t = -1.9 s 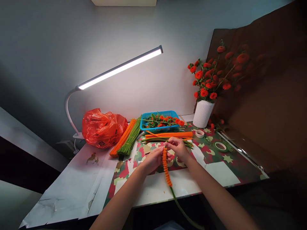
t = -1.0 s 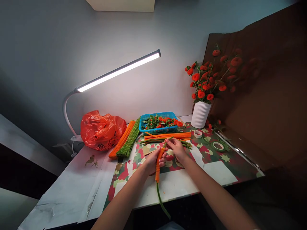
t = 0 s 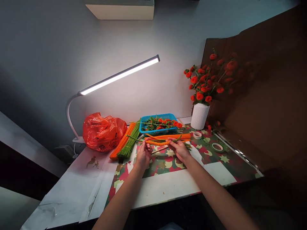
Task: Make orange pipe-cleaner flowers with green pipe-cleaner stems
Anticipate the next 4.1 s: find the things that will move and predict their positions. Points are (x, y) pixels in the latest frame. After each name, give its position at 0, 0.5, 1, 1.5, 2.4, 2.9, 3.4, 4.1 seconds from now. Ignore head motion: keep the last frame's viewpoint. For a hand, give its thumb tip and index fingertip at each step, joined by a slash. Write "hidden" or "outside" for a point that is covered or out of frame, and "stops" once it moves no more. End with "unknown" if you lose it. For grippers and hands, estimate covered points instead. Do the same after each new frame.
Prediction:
orange pipe-cleaner coil on green stem: (158, 143) (154, 147) (152, 149) (151, 149) (155, 149) (153, 158) (155, 149) (162, 157)
left hand: (146, 139)/(148, 139) (158, 145)/(158, 143) (162, 149)/(162, 149) (162, 149)/(161, 150) (151, 142)/(146, 140) (160, 151)/(158, 155) (150, 143)/(151, 142) (161, 150)/(162, 145)
right hand: (169, 141)/(170, 139) (166, 145)/(167, 144) (163, 149)/(163, 148) (163, 151)/(162, 151) (164, 148)/(163, 144) (167, 142)/(167, 140) (166, 142)/(165, 141) (166, 146)/(162, 142)

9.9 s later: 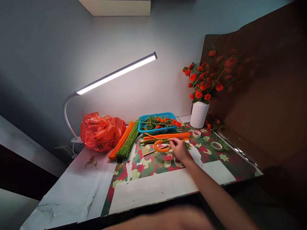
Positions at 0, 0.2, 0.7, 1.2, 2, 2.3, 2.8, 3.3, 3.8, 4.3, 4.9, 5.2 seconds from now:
orange pipe-cleaner coil on green stem: (161, 150) (163, 142) (161, 152) (162, 152) (162, 153) (163, 155) (163, 154) (162, 152) (164, 151) (165, 149) stops
left hand: (187, 221)/(197, 195) (165, 145)/(159, 136) (161, 144)/(161, 140) (159, 145)/(159, 141) (160, 145)/(160, 142) (162, 147)/(162, 144) (162, 147)/(162, 144) (160, 145)/(159, 141) (162, 149)/(164, 145) (160, 148)/(162, 145) (161, 147)/(161, 143) (160, 146)/(161, 142)
right hand: (171, 141)/(168, 141) (174, 138)/(171, 138) (169, 144)/(166, 144) (169, 143)/(166, 144) (168, 144)/(166, 145) (168, 145)/(165, 146) (168, 145)/(165, 146) (166, 145)/(165, 143) (169, 144)/(165, 145) stops

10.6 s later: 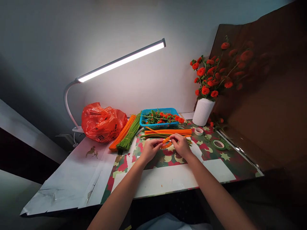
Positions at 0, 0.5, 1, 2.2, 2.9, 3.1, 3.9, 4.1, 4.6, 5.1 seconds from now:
left hand: (164, 144)/(165, 142) (165, 143)/(165, 138) (164, 143)/(165, 140) (163, 140)/(163, 138) (163, 144)/(168, 139) (164, 145)/(169, 141) (163, 142)/(165, 140) (163, 142)/(166, 140) (162, 141)/(161, 137) (164, 142)/(163, 139)

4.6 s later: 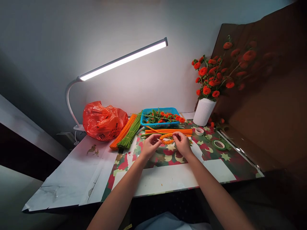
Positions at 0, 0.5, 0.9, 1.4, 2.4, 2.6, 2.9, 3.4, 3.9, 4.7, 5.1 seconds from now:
left hand: (163, 141)/(162, 137) (165, 142)/(164, 138) (163, 141)/(163, 139) (163, 141)/(163, 139) (165, 142)/(159, 142) (165, 143)/(160, 143) (168, 147)/(163, 146) (165, 143)/(167, 139) stops
right hand: (174, 135)/(172, 136) (174, 136)/(171, 136) (175, 136)/(172, 137) (174, 138)/(170, 139) (175, 136)/(172, 137) (175, 136)/(172, 137) (175, 137)/(171, 138) (172, 139)/(168, 141) (170, 140)/(167, 142) stops

